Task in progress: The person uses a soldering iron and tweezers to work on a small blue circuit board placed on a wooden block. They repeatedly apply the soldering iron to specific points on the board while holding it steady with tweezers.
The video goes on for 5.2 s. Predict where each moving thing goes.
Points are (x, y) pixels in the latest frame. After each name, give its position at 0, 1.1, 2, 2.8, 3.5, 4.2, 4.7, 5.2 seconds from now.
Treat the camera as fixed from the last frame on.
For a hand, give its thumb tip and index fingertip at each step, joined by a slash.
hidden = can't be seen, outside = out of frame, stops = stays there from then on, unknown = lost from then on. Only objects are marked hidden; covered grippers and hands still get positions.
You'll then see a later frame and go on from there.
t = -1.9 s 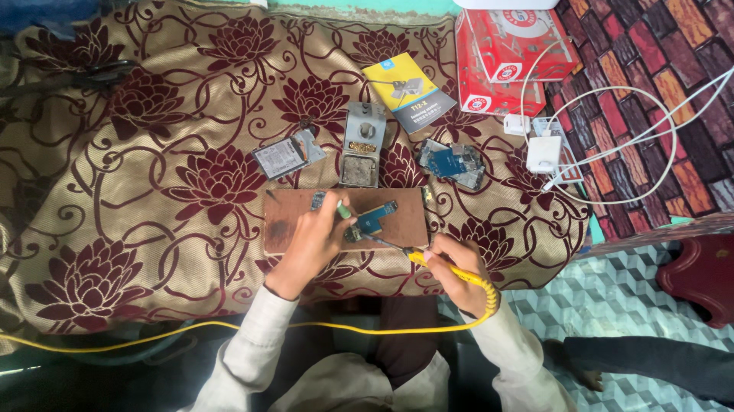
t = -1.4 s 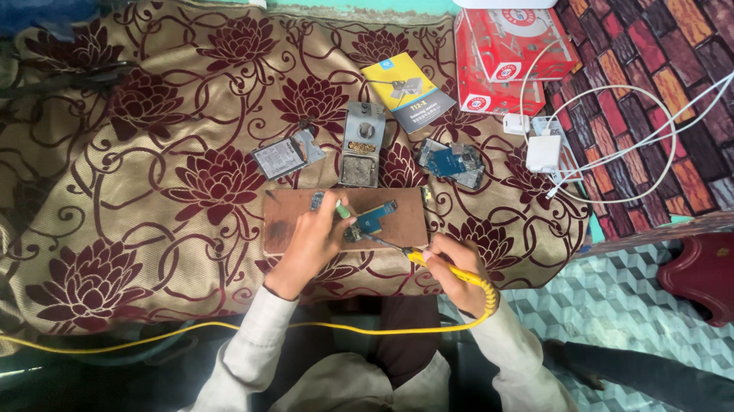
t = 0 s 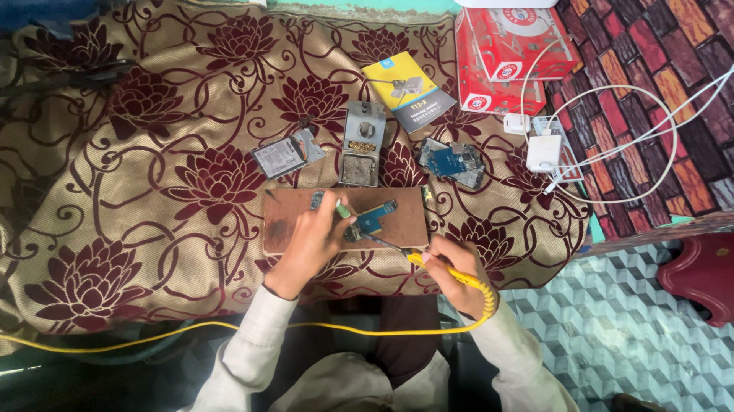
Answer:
yellow soldering iron: (417, 259) (420, 260) (430, 253) (444, 273) stops
green-handled tweezers: (345, 213) (343, 215) (354, 213) (362, 214) (363, 212) (352, 211) (350, 213) (341, 214)
small blue circuit board: (369, 221) (369, 224) (368, 232) (371, 226) (356, 216) (347, 215) stops
left hand: (351, 219)/(344, 200) (351, 220)/(341, 200) (361, 223)/(360, 201) (367, 218)/(362, 204) (368, 215)/(355, 203) (362, 212)/(343, 202) (356, 216)/(348, 205) (348, 218)/(341, 210)
right hand: (426, 260)/(438, 267) (430, 257)/(439, 267) (438, 253)/(443, 264) (457, 277)/(459, 288) (458, 276)/(458, 289) (455, 274)/(455, 285) stops

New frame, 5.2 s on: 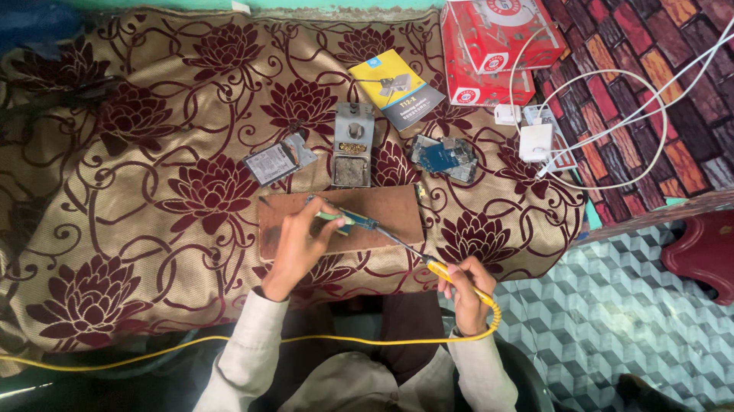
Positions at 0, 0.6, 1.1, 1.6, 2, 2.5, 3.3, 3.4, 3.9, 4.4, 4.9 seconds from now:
green-handled tweezers: (334, 217) (330, 224) (348, 219) (348, 223) (349, 223) (346, 224) (349, 218) (349, 218) (351, 214) (344, 214) (343, 221)
left hand: (342, 221)/(334, 213) (324, 235)/(318, 233) (331, 248)/(342, 223) (338, 255)/(347, 228) (338, 254)/(348, 228) (344, 246)/(346, 231) (356, 249)/(361, 216) (355, 246)/(360, 216) (351, 251)/(361, 214) (343, 245)/(353, 219) (336, 245)/(342, 218)
right hand: (453, 268)/(454, 280) (451, 270)/(452, 282) (450, 272)/(452, 284) (453, 272)/(455, 284) (439, 285)/(444, 285) (451, 270)/(451, 280) (450, 271)/(450, 280) (450, 272)/(449, 280) (463, 267)/(463, 274) (455, 272)/(453, 277) (451, 271)/(451, 279)

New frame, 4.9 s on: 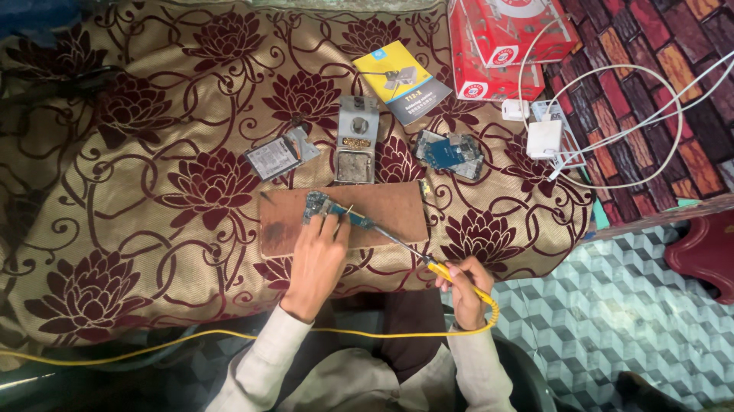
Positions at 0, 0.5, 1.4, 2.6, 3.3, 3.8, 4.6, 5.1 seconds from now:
yellow soldering iron: (437, 268) (437, 266) (437, 260) (437, 258) (436, 259) (434, 238) stops
left hand: (337, 242)/(344, 214) (322, 251)/(331, 216) (328, 231)/(338, 217) (316, 243)/(338, 224) stops
right hand: (454, 269)/(453, 277) (454, 268)/(453, 276) (454, 261)/(457, 275) (454, 260)/(459, 273) (448, 266)/(453, 272) (448, 236)/(457, 245) stops

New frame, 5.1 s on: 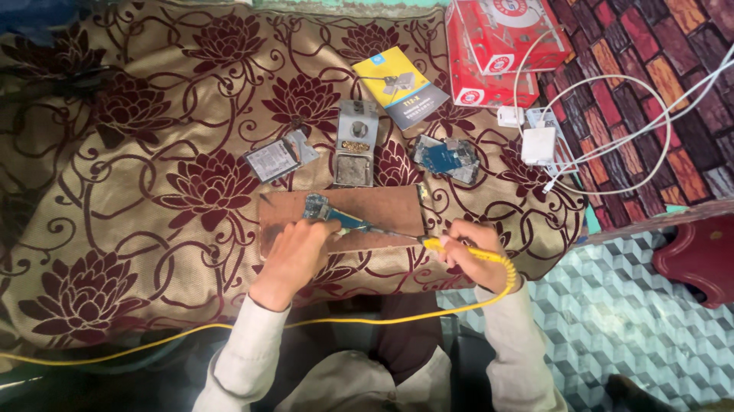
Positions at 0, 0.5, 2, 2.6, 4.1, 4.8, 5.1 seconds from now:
right hand: (445, 241)/(454, 253) (442, 248)/(450, 255) (450, 233)/(456, 247) (455, 231)/(459, 244) (435, 263)/(439, 262) (451, 234)/(455, 249) (447, 245)/(448, 252)

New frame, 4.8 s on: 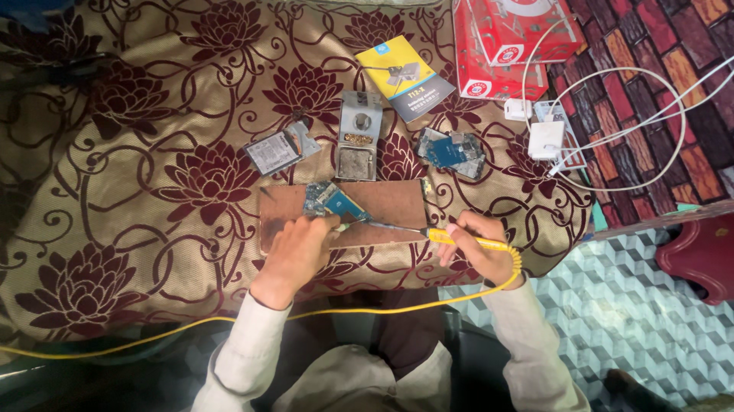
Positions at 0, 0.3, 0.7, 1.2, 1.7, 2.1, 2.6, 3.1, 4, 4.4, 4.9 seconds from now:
right hand: (453, 229)/(457, 244) (449, 240)/(449, 247) (447, 242)/(451, 252) (452, 225)/(454, 242) (450, 231)/(454, 245) (446, 242)/(451, 247) (443, 243)/(446, 248) (445, 240)/(445, 242) (449, 234)/(451, 242) (451, 231)/(455, 240) (455, 228)/(456, 237)

